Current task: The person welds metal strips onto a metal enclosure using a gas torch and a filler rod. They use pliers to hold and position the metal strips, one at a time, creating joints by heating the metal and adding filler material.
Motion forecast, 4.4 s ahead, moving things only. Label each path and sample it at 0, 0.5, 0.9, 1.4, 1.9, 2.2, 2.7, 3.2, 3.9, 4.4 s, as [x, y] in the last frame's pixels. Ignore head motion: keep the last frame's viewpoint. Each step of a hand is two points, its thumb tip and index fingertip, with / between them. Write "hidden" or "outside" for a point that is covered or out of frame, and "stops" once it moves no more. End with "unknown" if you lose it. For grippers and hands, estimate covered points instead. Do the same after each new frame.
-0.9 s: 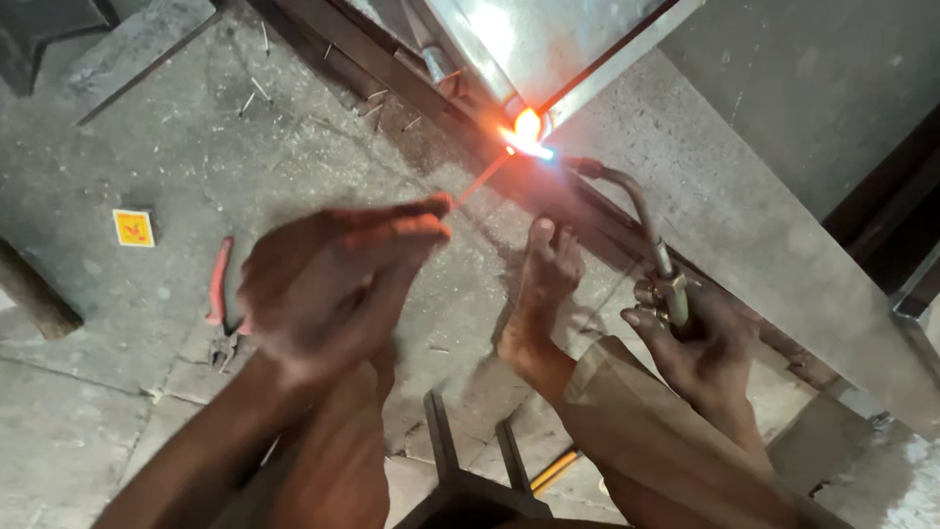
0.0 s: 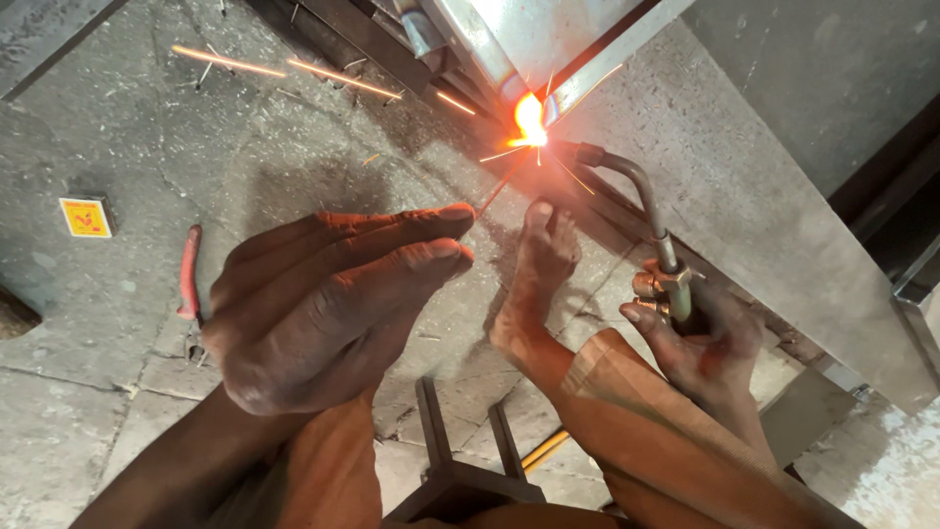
thin filler rod: [496, 188] [501, 180] [497, 177] [496, 179] [494, 178] [495, 181] [494, 188] [497, 199] [494, 200] [488, 213]
left hand: [450, 255]/[443, 246] [441, 243]/[447, 242] [454, 240]/[445, 233] [451, 243]/[452, 232] [436, 247]/[446, 231] [441, 250]/[452, 234] [471, 257]/[443, 246] [465, 257]/[450, 250] [471, 250]/[446, 243] [447, 261]/[451, 251]
right hand: [628, 309]/[657, 274] [629, 308]/[657, 268] [628, 307]/[656, 267] [629, 308]/[654, 272] [628, 306]/[654, 265] [629, 306]/[650, 274] [640, 292]/[648, 278] stops

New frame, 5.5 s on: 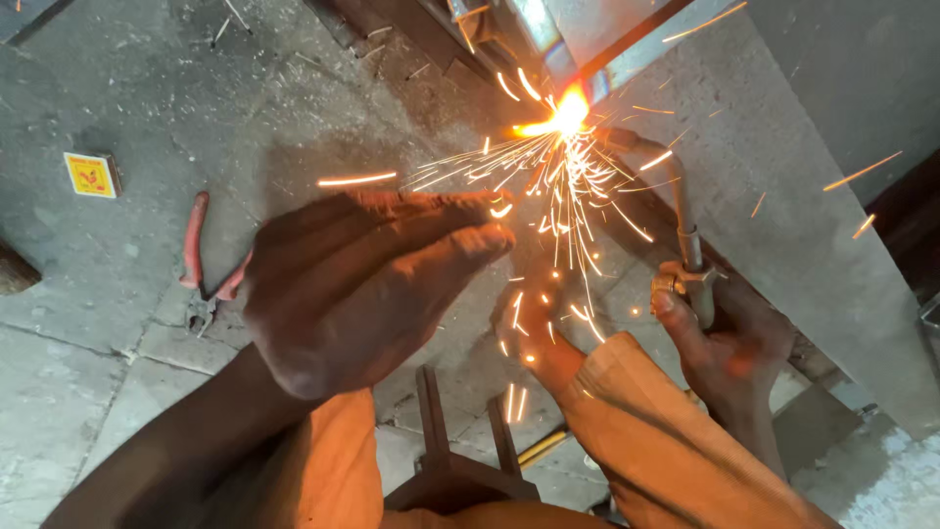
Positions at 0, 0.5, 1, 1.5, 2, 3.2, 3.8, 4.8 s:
left hand: [492, 236]/[490, 221] [481, 241]/[491, 231] [495, 234]/[487, 224] [490, 230]/[495, 221] [497, 231]/[494, 218] [502, 228]/[483, 220] [501, 224]/[498, 215] outside

